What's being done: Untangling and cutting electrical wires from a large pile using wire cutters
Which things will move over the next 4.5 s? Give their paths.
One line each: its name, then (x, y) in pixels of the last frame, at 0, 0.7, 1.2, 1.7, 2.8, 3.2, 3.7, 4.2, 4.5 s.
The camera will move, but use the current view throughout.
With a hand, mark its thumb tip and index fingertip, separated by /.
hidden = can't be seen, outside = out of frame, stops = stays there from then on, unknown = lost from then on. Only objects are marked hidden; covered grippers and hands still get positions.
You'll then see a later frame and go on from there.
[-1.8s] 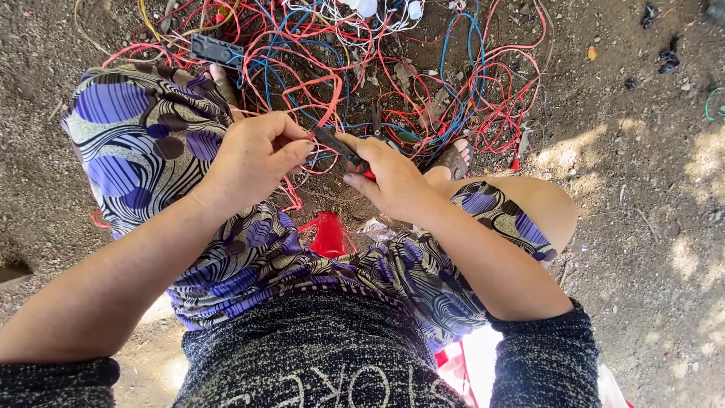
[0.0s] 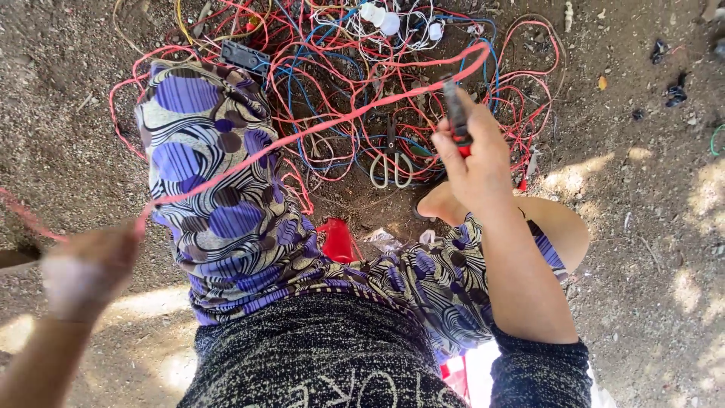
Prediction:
black and red wire cutters: (458, 119) (465, 107) (438, 111) (455, 114) (434, 117) (426, 125) (441, 123) (414, 146) (407, 126)
long red wire: (289, 139) (279, 114) (271, 93) (233, 121) (240, 146) (296, 139) (377, 123) (394, 104) (388, 113)
right hand: (440, 134)/(454, 89) (441, 125)/(456, 84) (419, 130)/(432, 91) (434, 133)/(448, 91) (419, 136)/(429, 91) (416, 142)/(422, 98) (437, 125)/(450, 85) (407, 165)/(395, 154) (406, 145)/(412, 102)

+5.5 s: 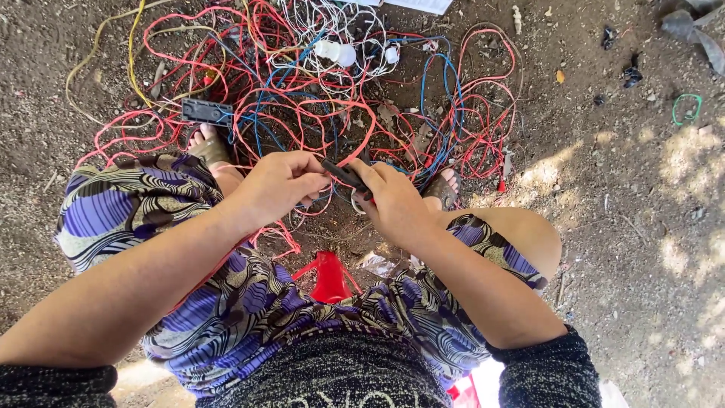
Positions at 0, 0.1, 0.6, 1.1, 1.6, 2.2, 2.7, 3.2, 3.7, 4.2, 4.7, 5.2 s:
black and red wire cutters: (351, 180) (352, 181) (356, 187) (357, 181) (351, 188) (355, 205) (350, 175) (361, 189) (359, 172) (361, 185) (349, 177) (360, 189)
long red wire: (330, 173) (317, 185) (328, 169) (317, 188) (329, 174) (325, 176) (311, 184) (330, 173) (318, 183) (328, 170) (313, 184) (328, 168)
left hand: (322, 183)/(327, 178) (325, 179)/(332, 187) (321, 175)/(322, 181) (324, 180)/(330, 192) (321, 183)/(322, 188) (318, 174)/(311, 187) (316, 175)/(328, 186) (321, 182)/(319, 184) (319, 176)/(327, 191) (321, 181)/(319, 182) (320, 176)/(329, 186) (320, 174)/(317, 185)
right hand: (355, 195)/(349, 158) (356, 195)/(350, 156) (349, 212)/(350, 171) (363, 187)/(357, 148) (349, 209)/(349, 170) (344, 216)/(338, 208) (360, 185)/(355, 148) (350, 205)/(346, 182) (363, 182)/(360, 143) (351, 211)/(351, 176) (359, 186)/(354, 151) (351, 204)/(343, 191)

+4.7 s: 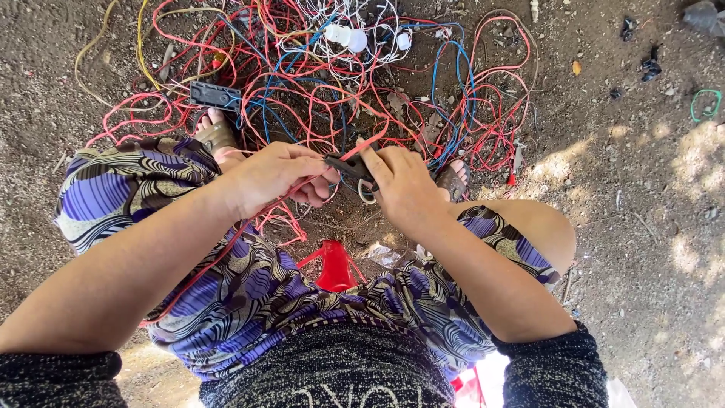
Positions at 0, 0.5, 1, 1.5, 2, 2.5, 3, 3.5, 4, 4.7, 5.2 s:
black and red wire cutters: (355, 168) (366, 180) (358, 161) (358, 177) (360, 170) (348, 170) (359, 191) (357, 171) (351, 176) (363, 161) (356, 173)
long red wire: (317, 175) (333, 158) (318, 167) (328, 156) (317, 165) (310, 178) (318, 172) (323, 164) (316, 174) (326, 162) (329, 159)
left hand: (325, 166)/(334, 177) (325, 164)/(322, 175) (320, 161)/(332, 173) (321, 165)/(322, 171) (319, 168)/(323, 171) (320, 176)/(324, 177) (328, 177)/(331, 179) (320, 181)/(319, 177) (318, 179)/(318, 177) (324, 169)/(329, 168) (323, 169)/(322, 165)
right hand: (365, 177)/(360, 140) (356, 195)/(348, 181) (366, 172)/(361, 130) (352, 204)/(348, 159) (358, 188)/(351, 144) (358, 178)/(349, 140) (355, 203)/(344, 189) (352, 196)/(349, 154) (352, 197)/(347, 158) (363, 174)/(358, 128) (346, 198)/(346, 174)

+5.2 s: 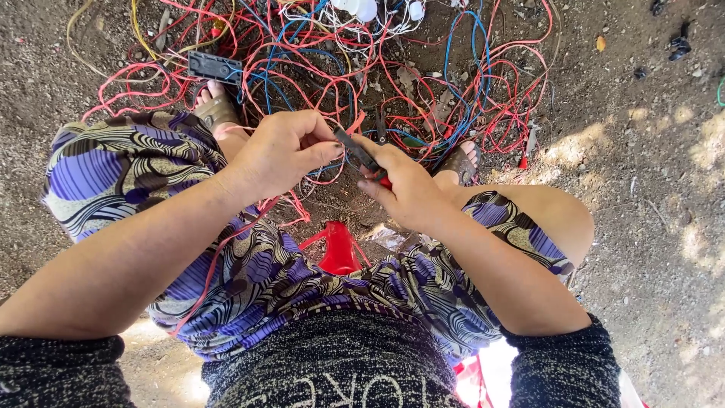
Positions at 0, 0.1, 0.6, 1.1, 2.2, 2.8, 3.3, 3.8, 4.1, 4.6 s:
black and red wire cutters: (366, 159) (363, 157) (365, 177) (361, 151) (370, 155) (363, 161) (371, 157) (358, 159) (366, 147) (369, 168)
long red wire: (338, 143) (332, 145) (336, 144) (320, 160) (329, 157) (320, 158) (327, 150) (322, 155) (323, 156) (330, 153)
left hand: (331, 154)/(331, 149) (333, 153)/(332, 152) (331, 150)/(325, 155) (336, 153)/(338, 160) (333, 157)/(339, 158) (331, 157)/(331, 158) (330, 160)/(332, 154) (327, 161)/(326, 158) (324, 148)/(340, 163) (335, 167)/(331, 160)
right hand: (355, 186)/(356, 159) (359, 180)/(357, 138) (359, 192)/(345, 175) (368, 164)/(361, 118) (369, 175)/(361, 126) (363, 181)/(357, 135) (362, 187)/(355, 151) (359, 180)/(353, 137) (369, 162)/(365, 112) (358, 195)/(356, 172)

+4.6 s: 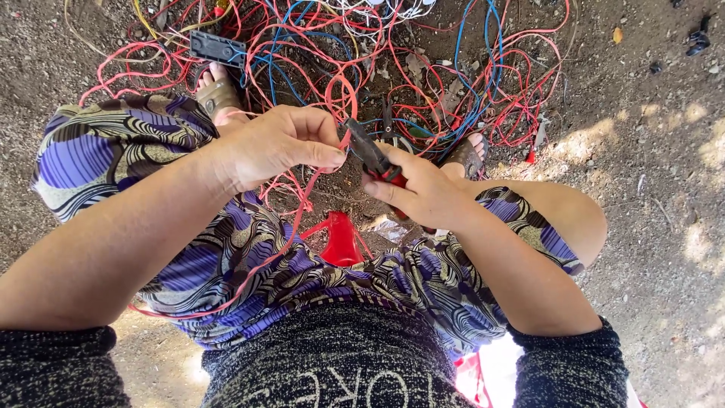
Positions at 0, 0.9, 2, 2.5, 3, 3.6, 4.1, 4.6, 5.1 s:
black and red wire cutters: (378, 162) (377, 144) (390, 148) (377, 151) (381, 161) (385, 141) (424, 86) (415, 101) (402, 117)
long red wire: (339, 145) (334, 144) (337, 147) (334, 145) (331, 153) (328, 142) (70, 107) (79, 123) (279, 143)
left hand: (344, 160)/(340, 152) (340, 128)/(348, 148) (342, 149)/(348, 148) (340, 156)/(332, 152) (347, 136)/(350, 150) (325, 153)/(321, 161) outside/(8, 157) outside (117, 209)/(127, 195)
right hand: (367, 190)/(364, 166) (379, 159)/(375, 108) (378, 177)/(374, 142) (369, 179)/(364, 142) (372, 185)/(366, 160) (374, 167)/(372, 135) (409, 123)/(404, 70) (394, 131)/(397, 85) (385, 141)/(386, 101)

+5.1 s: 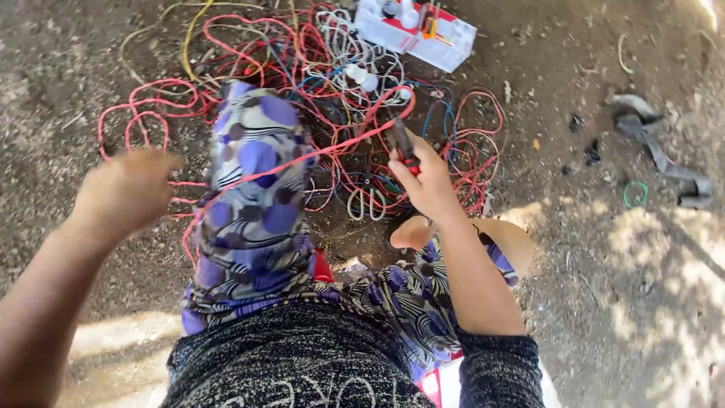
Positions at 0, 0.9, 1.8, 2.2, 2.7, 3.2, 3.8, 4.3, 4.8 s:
black and red wire cutters: (404, 146) (389, 181) (389, 161) (384, 170) (385, 149) (384, 179) (373, 167) (386, 159) (375, 184)
long red wire: (312, 154) (367, 145) (360, 156) (352, 151) (352, 152) (357, 154) (345, 163) (353, 163) (346, 154)
left hand: (167, 190)/(176, 182) (359, 151)/(357, 152) (355, 165)/(357, 164) (348, 161)/(347, 158) (354, 147)/(363, 164) (351, 160)/(345, 160) (353, 154)/(353, 166) (352, 161)/(356, 169) (340, 157)/(330, 155)
right hand: (390, 162)/(394, 134) (382, 191)/(379, 174) (386, 180)/(384, 150) (377, 189)/(379, 157) (391, 161)/(393, 124) (378, 185)/(371, 173) (376, 181)/(374, 145) (385, 169)/(386, 133) (368, 190)/(363, 183)

